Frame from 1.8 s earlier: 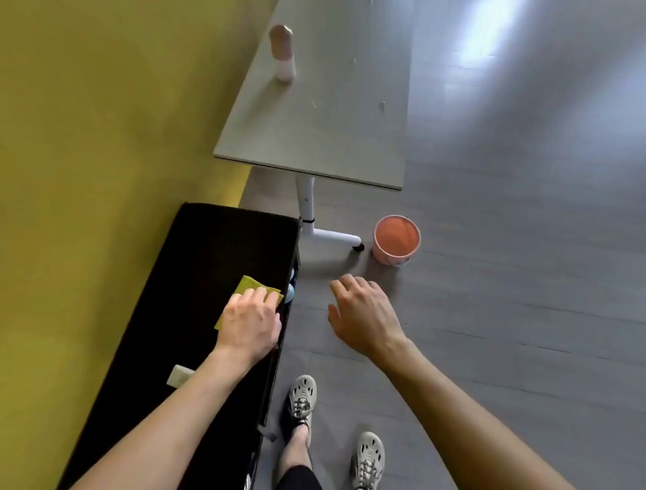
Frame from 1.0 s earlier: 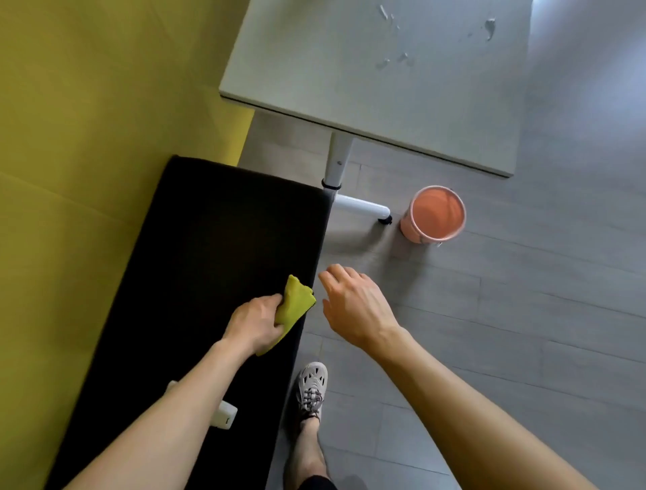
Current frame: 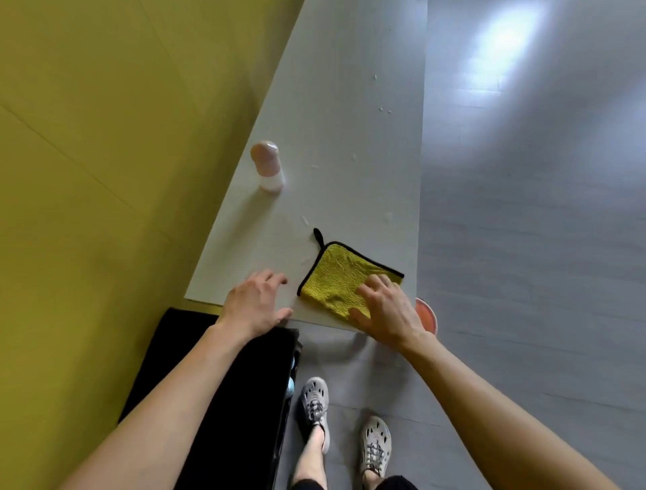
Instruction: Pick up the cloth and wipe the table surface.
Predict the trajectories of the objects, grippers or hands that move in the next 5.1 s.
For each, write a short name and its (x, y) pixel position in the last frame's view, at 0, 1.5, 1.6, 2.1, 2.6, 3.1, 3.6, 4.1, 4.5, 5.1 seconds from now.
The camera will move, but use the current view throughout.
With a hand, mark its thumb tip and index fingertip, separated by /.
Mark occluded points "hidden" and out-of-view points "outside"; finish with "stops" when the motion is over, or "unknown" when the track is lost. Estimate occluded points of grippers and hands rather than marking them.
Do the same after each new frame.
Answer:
yellow cloth with black trim: (346, 281) (398, 241) (377, 254) (385, 285) (384, 305) (336, 285) (288, 275) (335, 243) (333, 231) (254, 254)
pink and white bottle: (268, 166) (268, 166) (268, 166) (268, 166) (268, 166) (268, 166) (268, 166) (270, 160) (285, 116) (283, 119)
left hand: (296, 309)/(288, 277) (268, 302)/(246, 240) (267, 301)/(246, 240) (270, 302)/(247, 242) (270, 303)/(246, 243) (247, 298)/(226, 241) (236, 286)/(197, 256) (285, 163)/(265, 144) (300, 122)/(273, 100) (216, 297)/(201, 271)
right hand: (350, 312)/(358, 294) (379, 238)/(396, 217) (353, 254)/(370, 228) (369, 285)/(379, 249) (366, 305)/(378, 270) (320, 289)/(324, 255) (272, 283)/(272, 251) (317, 261)/(319, 226) (314, 254)/(313, 219) (243, 282)/(225, 257)

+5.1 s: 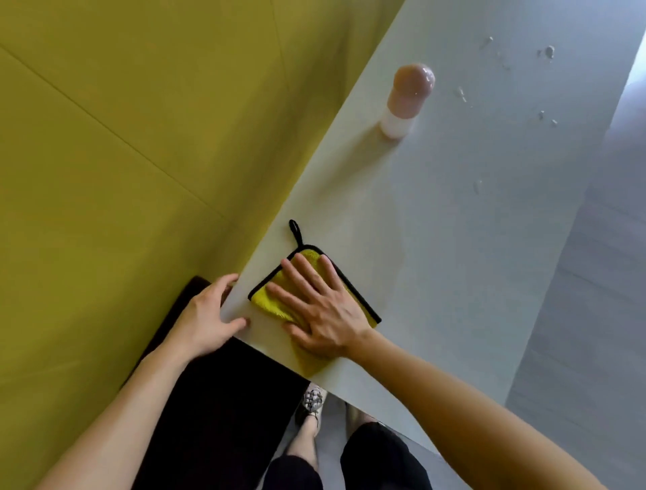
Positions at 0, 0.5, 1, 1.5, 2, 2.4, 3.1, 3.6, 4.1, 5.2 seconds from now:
yellow cloth with black trim: (311, 301) (272, 316) (276, 276) (297, 258) (286, 334) (319, 359) (350, 365) (419, 400) (387, 361) (362, 290)
left hand: (250, 323)/(238, 278) (234, 340)/(222, 323) (237, 320)/(223, 317) (236, 318)/(226, 316) (198, 348)/(201, 325) (201, 332)/(201, 308) (244, 340)/(249, 308) (236, 331)/(247, 301) (292, 337)/(281, 286) (317, 311)/(325, 223)
right hand: (287, 324)/(272, 282) (250, 338)/(225, 305) (254, 292)/(238, 254) (270, 257)/(274, 218) (253, 341)/(263, 297) (286, 367)/(299, 323) (309, 361)/(334, 319) (387, 383)/(422, 350) (354, 354)/(367, 310) (331, 310)/(320, 267)

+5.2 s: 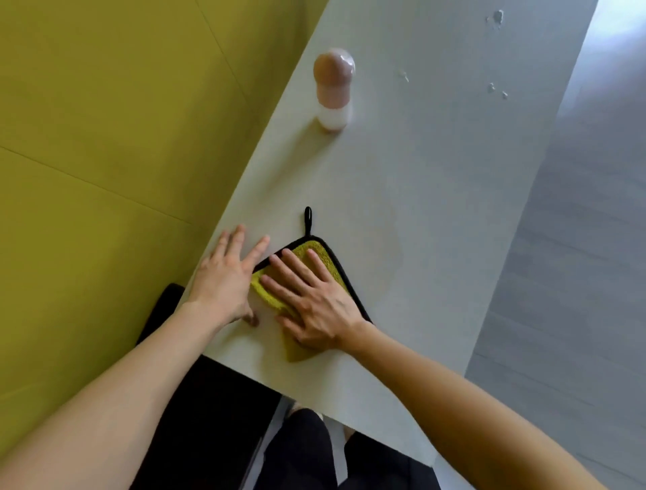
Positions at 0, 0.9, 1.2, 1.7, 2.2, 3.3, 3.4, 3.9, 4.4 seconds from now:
yellow cloth with black trim: (310, 293) (384, 226) (370, 225) (443, 210) (471, 182) (419, 217) (452, 160) (415, 141) (417, 162)
pink and white bottle: (334, 89) (292, 167) (274, 301) (300, 301) stops
left hand: (266, 318)/(266, 228) (300, 181)/(299, 146) (278, 315)/(289, 279) (317, 229)/(314, 201) (338, 223)/(348, 133) (336, 228)/(349, 129) (333, 226)/(346, 130) (329, 225)/(341, 128) (361, 199)/(332, 127)
right hand: (278, 317)/(264, 274) (349, 232)/(358, 189) (337, 224)/(352, 187) (416, 204)/(433, 170) (449, 184)/(459, 142) (417, 238)/(390, 211) (437, 177)/(425, 138) (407, 163)/(384, 134) (421, 187)/(384, 173)

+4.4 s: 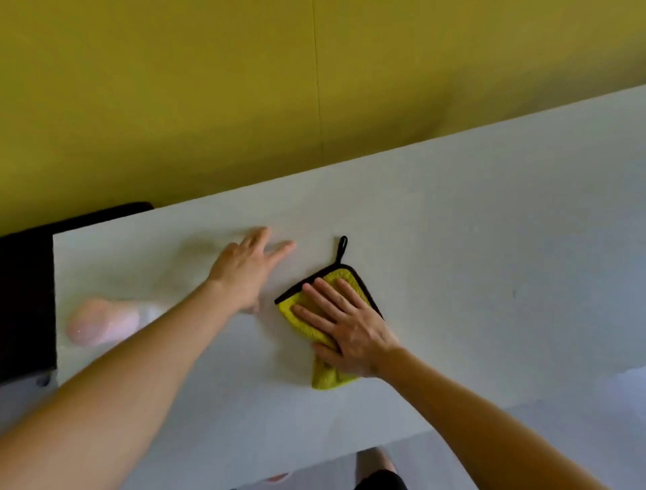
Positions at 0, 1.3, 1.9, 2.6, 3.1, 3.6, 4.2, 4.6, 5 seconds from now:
yellow cloth with black trim: (331, 321) (380, 216) (336, 231) (274, 212) (332, 191) (435, 165) (466, 163) (423, 180) (361, 232)
left hand: (264, 299)/(299, 231) (276, 324)/(232, 241) (264, 324)/(220, 239) (262, 326)/(218, 243) (261, 329)/(218, 243) (260, 327)/(218, 242) (331, 303)/(307, 209) (338, 300)/(311, 206) (338, 303)/(310, 210)
right hand: (313, 341)/(298, 302) (351, 229)/(367, 189) (304, 248)/(325, 205) (244, 229)/(250, 191) (304, 207)/(315, 164) (404, 178)/(425, 142) (432, 174)/(453, 140) (402, 187)/(402, 156) (339, 253)/(333, 213)

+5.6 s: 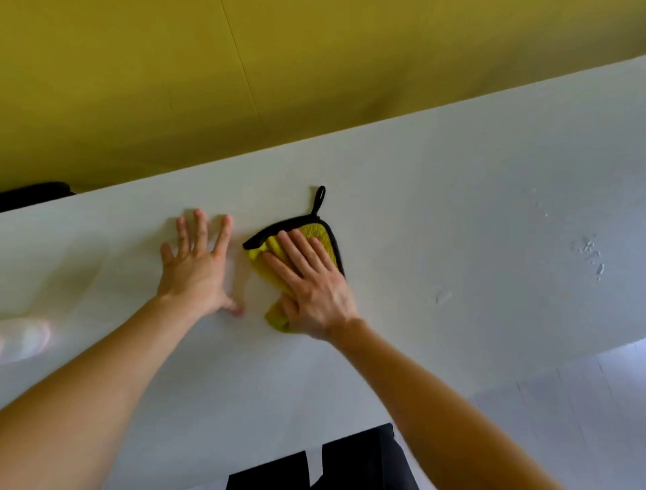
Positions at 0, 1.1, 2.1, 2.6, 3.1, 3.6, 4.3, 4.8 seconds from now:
yellow cloth with black trim: (297, 270) (323, 358) (294, 411) (296, 412) (340, 401) (430, 369) (493, 351) (628, 312)
left hand: (253, 316)/(222, 209) (272, 370)/(273, 269) (235, 426)/(250, 324) (237, 421)/(250, 322) (236, 421)/(247, 323) (239, 401)/(248, 323) (411, 349)/(429, 264) (459, 340)/(475, 245)
right hand: (280, 293)/(267, 248) (303, 372)/(305, 330) (263, 427)/(267, 381) (262, 427)/(282, 375) (302, 404)/(329, 361) (393, 365)/(430, 330) (451, 351)/(480, 311) (576, 300)/(619, 271)

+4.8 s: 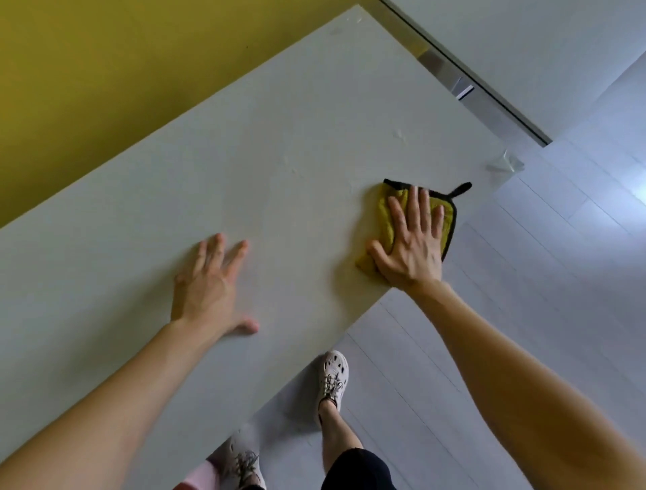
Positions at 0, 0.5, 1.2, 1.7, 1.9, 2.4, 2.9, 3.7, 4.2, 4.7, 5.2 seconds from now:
yellow cloth with black trim: (412, 228) (374, 173) (276, 190) (278, 131) (199, 230) (170, 171) (178, 148) (161, 175) (223, 145) (286, 97) (322, 82)
left hand: (268, 325)/(242, 230) (266, 318)/(245, 232) (195, 270)/(157, 183) (167, 251)/(125, 173) (146, 255)/(96, 174) (151, 258)/(99, 177) (151, 256)/(87, 175) (149, 258)/(84, 181) (213, 207)/(167, 137) (295, 151)/(243, 73) (306, 159)/(262, 74)
right hand: (368, 238)/(393, 196) (336, 179)/(349, 138) (243, 206)/(243, 164) (249, 143)/(257, 105) (173, 257)/(150, 219) (140, 189)/(135, 150) (150, 166)/(148, 131) (151, 197)/(120, 164) (211, 169)/(181, 138) (271, 119)/(249, 87) (295, 109)/(294, 69)

